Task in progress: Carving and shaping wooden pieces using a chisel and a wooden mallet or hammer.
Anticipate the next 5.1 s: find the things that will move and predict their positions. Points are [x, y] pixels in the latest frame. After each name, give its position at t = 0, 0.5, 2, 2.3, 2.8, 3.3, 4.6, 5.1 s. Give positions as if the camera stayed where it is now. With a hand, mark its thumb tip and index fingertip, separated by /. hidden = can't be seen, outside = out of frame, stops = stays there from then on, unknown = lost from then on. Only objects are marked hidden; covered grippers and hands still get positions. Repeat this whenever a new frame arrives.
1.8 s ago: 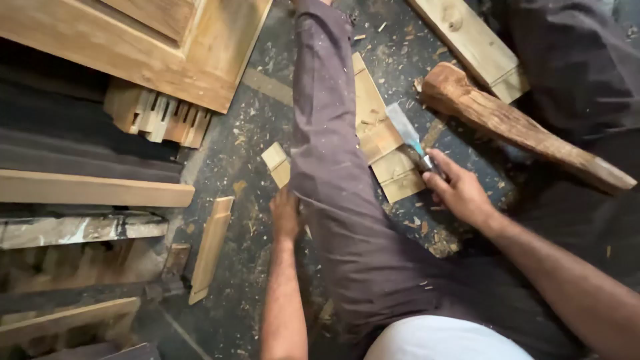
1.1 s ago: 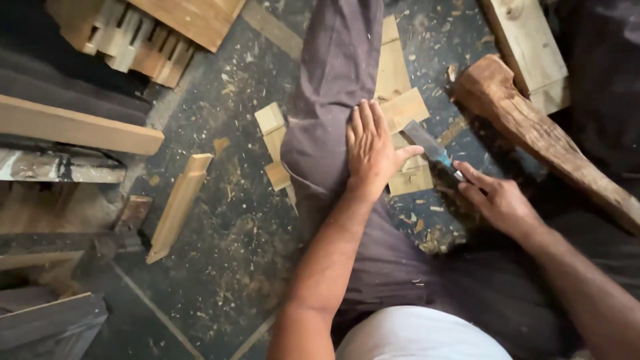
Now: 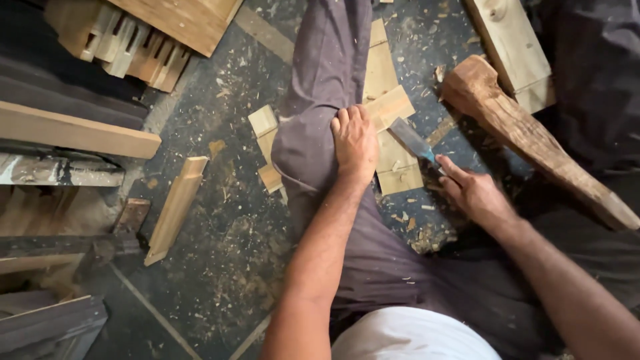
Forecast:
wood-handled chisel: [432, 160] [403, 133] [413, 153] [429, 160] [421, 165] [422, 158] [407, 155] [408, 137]
right hand: [442, 182]/[440, 156] [410, 155]/[412, 132] [419, 175]/[422, 150] [442, 183]/[440, 156] [429, 189]/[432, 165] [431, 182]/[432, 157] [411, 181]/[415, 152] [411, 161]/[414, 135]

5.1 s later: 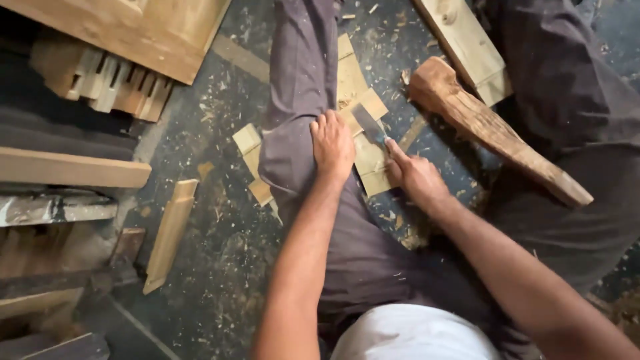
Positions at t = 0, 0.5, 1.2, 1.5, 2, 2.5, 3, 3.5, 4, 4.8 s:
wood-handled chisel: [384, 142] [391, 156] [397, 127] [429, 130] [427, 135] [394, 111] [381, 123] [389, 124] [406, 138] [400, 91]
short tenoned wooden piece: [355, 114] [355, 114] [355, 114] [355, 114] [355, 114] [301, 170] [293, 177] [268, 181] [259, 217] [328, 172]
left hand: [345, 134]/[341, 127] [350, 139]/[339, 122] [348, 135]/[342, 127] [357, 131]/[349, 108] [246, 172]/[233, 162] [256, 197]/[253, 187] [233, 218]/[224, 209] [218, 214]/[197, 215] [271, 213]/[265, 199] [245, 213]/[253, 208]
right hand: [391, 164]/[390, 139] [397, 179]/[398, 153] [386, 146]/[404, 124] [418, 156]/[422, 155] [418, 161]/[420, 153] [385, 137]/[377, 128] [377, 141]/[363, 137] [386, 143]/[378, 142] [403, 154]/[402, 157] [398, 112]/[407, 98]

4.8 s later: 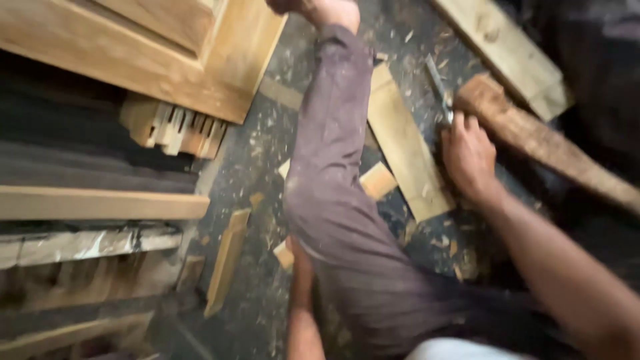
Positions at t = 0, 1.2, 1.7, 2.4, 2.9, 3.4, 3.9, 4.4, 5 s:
wood-handled chisel: [446, 105] hidden hidden [487, 149] [468, 141] [522, 137] [529, 144] [627, 134] outside
short tenoned wooden piece: [370, 186] [255, 268] [250, 263] [238, 254] stops
long knotted wooden plank: [497, 42] [497, 42] [497, 42] [497, 42] [497, 42] [497, 42] [497, 42] [539, 1] outside
wide scored wooden board: [403, 143] [403, 143] [403, 143] [403, 143] [403, 143] [397, 124] [418, 113] [439, 120] [439, 120]
left hand: [289, 229]/[296, 223] [267, 285]/[240, 285] [260, 278]/[233, 273] [230, 274]/[225, 271] [261, 208]/[256, 200] [434, 137]/[375, 130] [452, 126]/[389, 122] [479, 39]/[521, 1] [512, 2]/outside

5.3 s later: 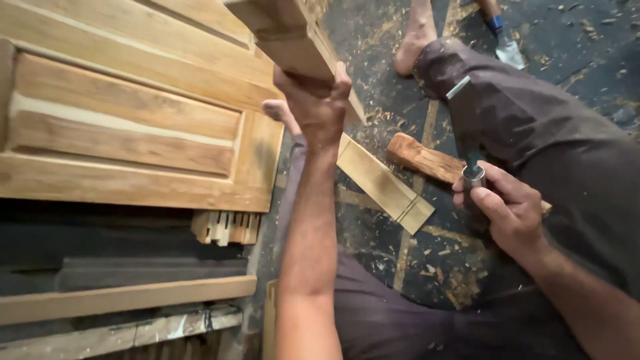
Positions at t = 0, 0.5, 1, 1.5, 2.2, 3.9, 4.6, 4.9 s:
wood-handled chisel: [471, 166] [475, 151] [458, 150] [441, 156] [433, 191] [344, 173] [333, 178] [328, 180]
long knotted wooden plank: [298, 48] [381, 112] [359, 151] [345, 210] [275, 286] stops
left hand: [347, 72]/[286, 56] [391, 120]/[364, 81] [371, 163]/[342, 134] [354, 211]/[341, 203] [392, 215]/[372, 186] [357, 171]/[344, 157] [361, 173]/[352, 159] [342, 169]/[337, 166]
right hand: [478, 193]/[466, 170] [479, 177]/[466, 164] [464, 174]/[451, 159] [451, 179]/[439, 169] [441, 193]/[428, 180] [294, 163]/[314, 161] [230, 203]/[260, 177] [284, 165]/[300, 163]

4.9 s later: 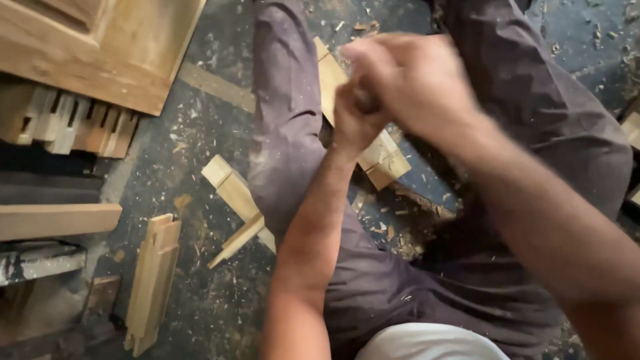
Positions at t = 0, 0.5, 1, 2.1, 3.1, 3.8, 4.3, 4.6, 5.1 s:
wood-handled chisel: [366, 100] hidden hidden [312, 88] [380, 70] [370, 73] [364, 76] [368, 81] [356, 113]
left hand: [397, 89]/[389, 82] [400, 114]/[385, 101] [380, 122]/[367, 95] [345, 71]/[323, 72] [414, 68]/[395, 51] [394, 88]/[382, 67] [391, 72]/[378, 65] [397, 77]/[380, 69] [384, 101]/[370, 79]
right hand: [355, 46]/[357, 55] [341, 80]/[363, 93] [306, 111]/[364, 122] [445, 152]/[453, 119] [442, 61]/[451, 40] [283, 68]/[336, 77] unknown

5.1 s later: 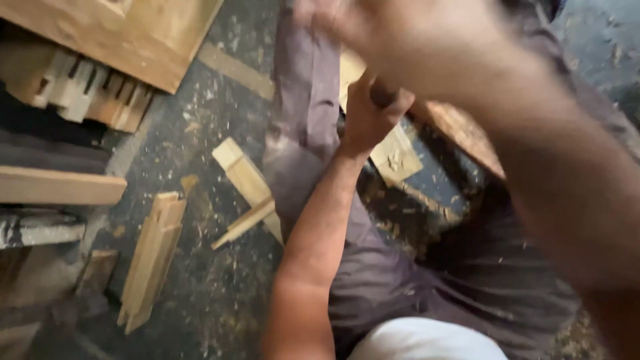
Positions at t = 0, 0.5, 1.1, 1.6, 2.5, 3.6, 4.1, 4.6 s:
wood-handled chisel: [382, 94] [392, 77] [462, 110] [433, 105] [424, 104] [369, 57] [421, 64] [418, 56]
long knotted wooden plank: [255, 217] [255, 217] [255, 217] [255, 217] [348, 140] [288, 183] stops
left hand: [414, 84]/[402, 59] [390, 53]/[379, 46] [434, 154]/[429, 149] [239, 174]/[227, 166] [232, 223]/[223, 217] [389, 37]/[371, 30] [451, 37]/[440, 45] [459, 56]/[434, 65]
right hand: [310, 16]/[324, 12] [393, 115]/[403, 59] [453, 126]/[454, 120] [414, 117]/[415, 119] [410, 114]/[407, 109] unknown

